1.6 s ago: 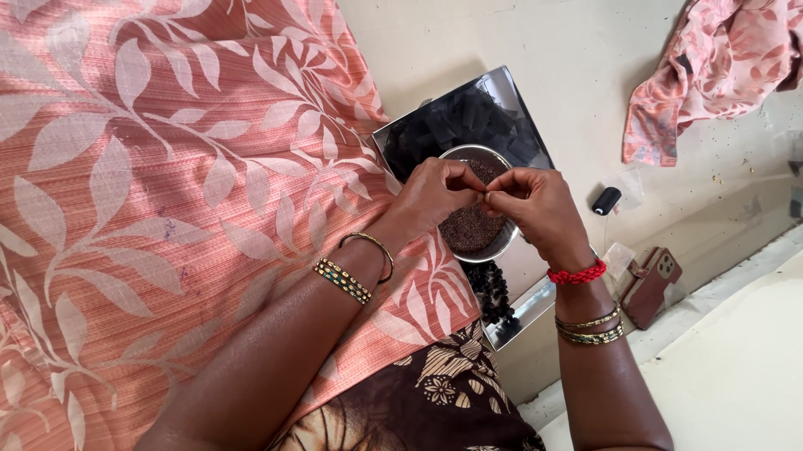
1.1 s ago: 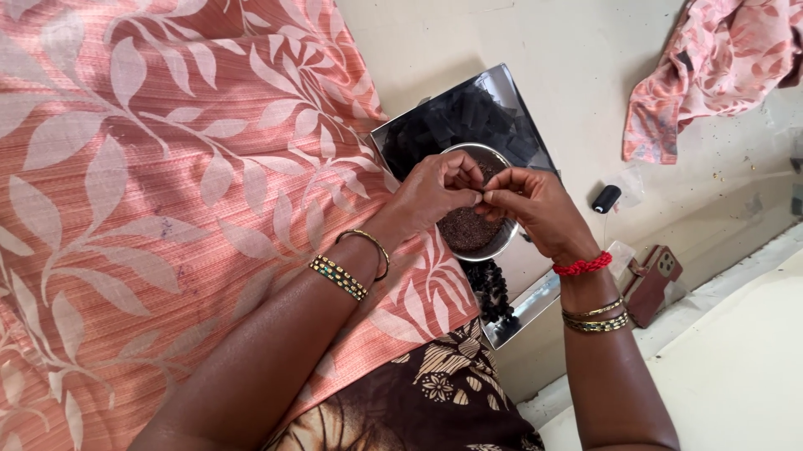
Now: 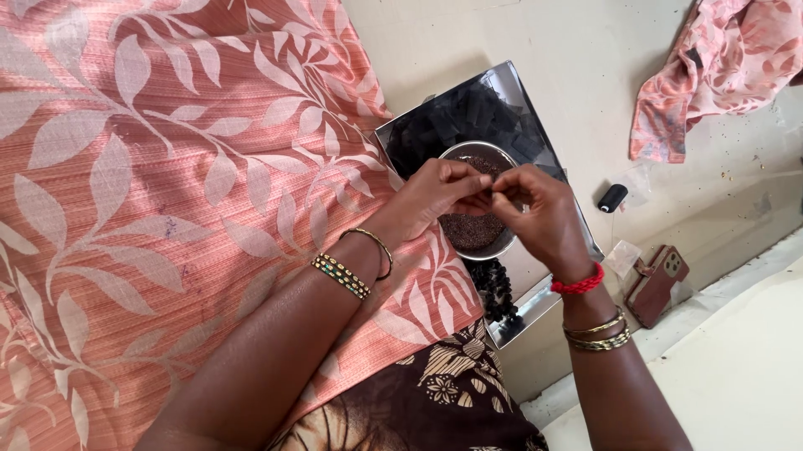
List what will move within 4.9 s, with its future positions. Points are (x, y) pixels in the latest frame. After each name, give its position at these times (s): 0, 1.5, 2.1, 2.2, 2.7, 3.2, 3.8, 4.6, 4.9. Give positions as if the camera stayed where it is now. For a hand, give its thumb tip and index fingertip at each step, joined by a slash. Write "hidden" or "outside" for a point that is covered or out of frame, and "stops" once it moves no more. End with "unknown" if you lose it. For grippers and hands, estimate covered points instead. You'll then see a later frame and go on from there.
left hand: (485, 179)/(492, 189) (485, 198)/(488, 191) (477, 170)/(481, 184) (482, 183)/(486, 196) (488, 200)/(495, 183) (479, 207)/(480, 198) (474, 205)/(472, 197) (472, 204)/(472, 201) (465, 186)/(469, 181)
right hand: (495, 195)/(496, 189) (495, 199)/(494, 194) (495, 199)/(495, 194) (489, 199)/(490, 193) (503, 193)/(499, 190) (489, 205)/(488, 199) (555, 221)/(553, 218) (523, 158)/(519, 158) (525, 153)/(526, 150)

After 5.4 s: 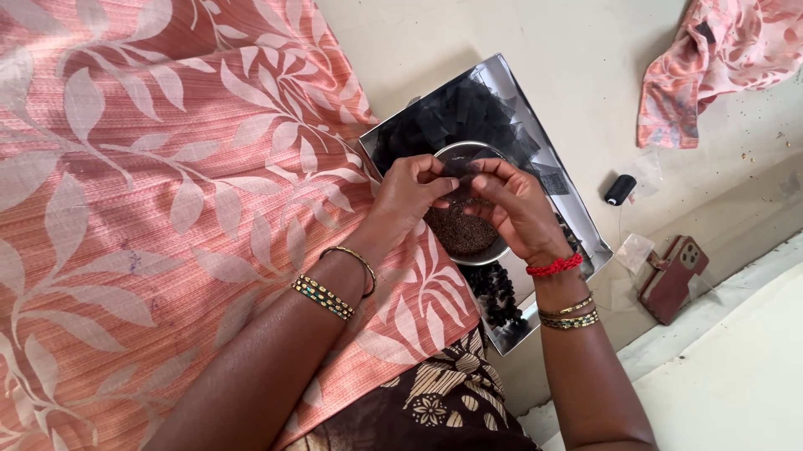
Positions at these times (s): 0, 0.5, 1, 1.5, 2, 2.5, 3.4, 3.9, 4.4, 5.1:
left hand: (457, 181)/(453, 181) (450, 178)/(446, 173) (458, 167)/(455, 169) (452, 185)/(460, 191) (447, 176)/(453, 184) (445, 170)/(450, 180) (425, 165)/(426, 159) (422, 164)/(414, 147) (424, 168)/(413, 150) (430, 171)/(434, 162)
right hand: (481, 177)/(474, 171) (475, 190)/(475, 173) (474, 191)/(479, 175) (476, 196)/(475, 189) (490, 190)/(489, 190) (487, 191)/(485, 194) (486, 162)/(486, 159) (436, 132)/(438, 126) (470, 118)/(478, 104) (514, 108)/(517, 103)

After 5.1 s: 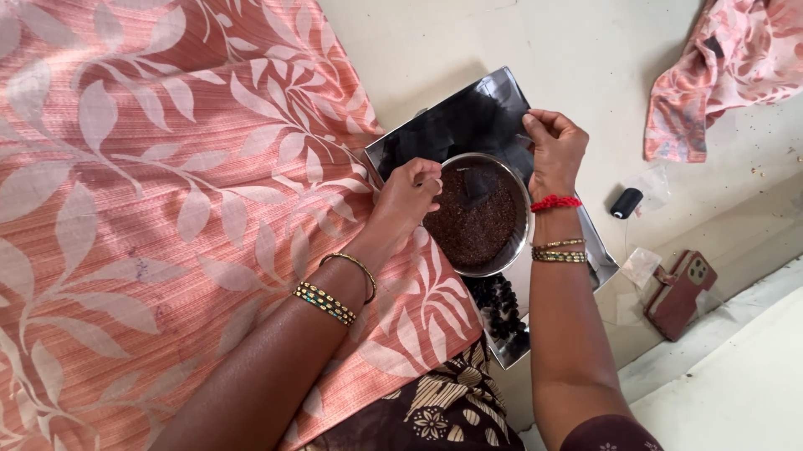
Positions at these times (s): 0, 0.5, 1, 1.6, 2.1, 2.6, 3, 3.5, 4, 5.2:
sheer black fabric square: (514, 123) (452, 158) (446, 165) (440, 178) (440, 186) (445, 188) (450, 195) (452, 196) (457, 199) (460, 200)
left hand: (439, 181)/(443, 172) (447, 166)/(445, 155) (437, 162)/(437, 164) (438, 167)/(431, 167) (433, 177)/(446, 179) (442, 189)/(449, 186) (446, 194)/(459, 194) stops
right hand: (523, 120)/(527, 115) (474, 151)/(473, 141) (493, 122)/(493, 113) (509, 153)/(509, 146) (466, 242)/(466, 226) (483, 223)/(476, 219) (482, 198)/(469, 195) (475, 201)/(466, 192) (477, 211)/(471, 199) (485, 209)/(478, 199)

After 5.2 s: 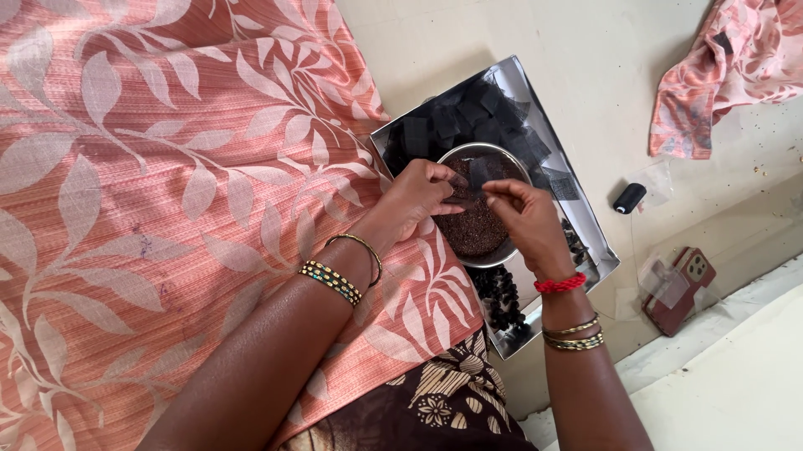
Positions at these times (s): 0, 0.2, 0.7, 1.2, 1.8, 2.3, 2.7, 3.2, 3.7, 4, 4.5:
sheer black fabric square: (464, 193) (461, 191) (462, 190) (462, 189) (464, 190) (466, 189) (465, 191) (469, 190) (476, 184) (485, 181) (475, 185)
left hand: (454, 190)/(465, 189) (454, 189)/(464, 188) (456, 189)/(466, 189) (455, 188)/(463, 189) (460, 187)/(465, 186) (458, 183)/(465, 185) (460, 181)/(464, 187) (458, 178)/(463, 186) (468, 177)/(476, 182) (476, 187)/(477, 178) (467, 186)/(468, 179)
right hand: (488, 203)/(482, 193) (477, 198)/(475, 189) (481, 193)/(479, 186) (475, 194)/(479, 189) (475, 191)/(478, 186) (481, 194)/(478, 184) (482, 194)/(477, 187) (478, 211)/(473, 187) (494, 185)/(488, 180) (500, 181)/(495, 176) (481, 188)/(473, 177)

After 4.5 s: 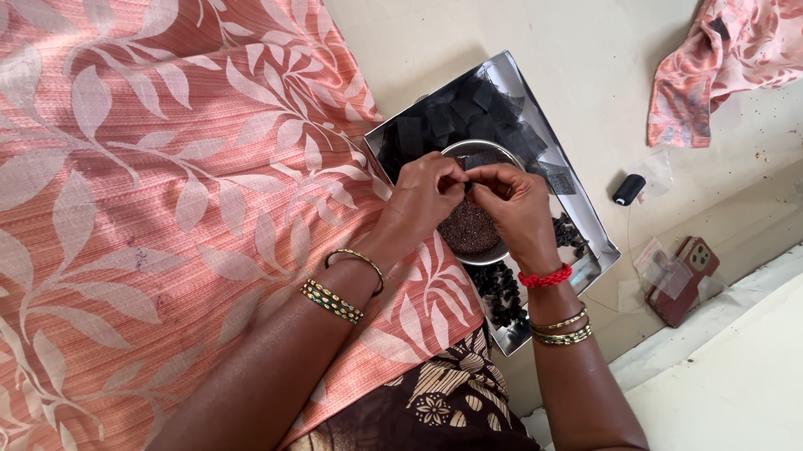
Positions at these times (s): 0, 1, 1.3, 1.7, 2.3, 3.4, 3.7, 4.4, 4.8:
left hand: (460, 184)/(461, 177) (465, 179)/(470, 179) (466, 178)/(470, 178) (465, 181)/(466, 178) (467, 185)/(473, 180) (471, 174)/(475, 190) (472, 186)/(477, 189) (481, 191)/(484, 169) (471, 182)/(476, 187)
right hand: (474, 186)/(465, 175) (486, 182)/(483, 175) (483, 182)/(481, 175) (477, 187)/(471, 177) (475, 191)/(472, 186) (490, 191)/(489, 183) (482, 195)/(481, 190) (489, 186)/(493, 179) (478, 188)/(484, 174)

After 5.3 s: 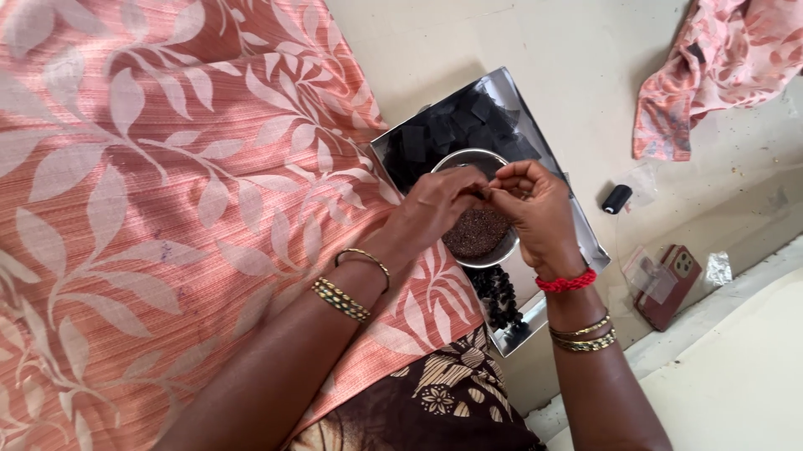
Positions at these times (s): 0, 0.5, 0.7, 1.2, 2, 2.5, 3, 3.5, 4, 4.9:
sheer black fabric square: (476, 170) (476, 170) (476, 170) (476, 170) (476, 170) (476, 170) (476, 170) (467, 175) (467, 189) (463, 192)
left hand: (479, 201)/(484, 186) (471, 184)/(476, 180) (475, 191)/(479, 191) (479, 202)/(476, 198) (472, 203)/(477, 197) (466, 202)/(464, 182) (454, 200)/(452, 192) (449, 194)/(453, 193) (459, 179)/(456, 194) (454, 181)/(459, 189)
right hand: (487, 189)/(496, 176) (495, 192)/(495, 168) (486, 200)/(482, 179) (487, 200)/(482, 195) (486, 198)/(481, 194) (551, 207)/(554, 206) (540, 189)/(538, 184) (474, 177)/(484, 176) (469, 198)/(470, 194) (472, 194)/(465, 183)

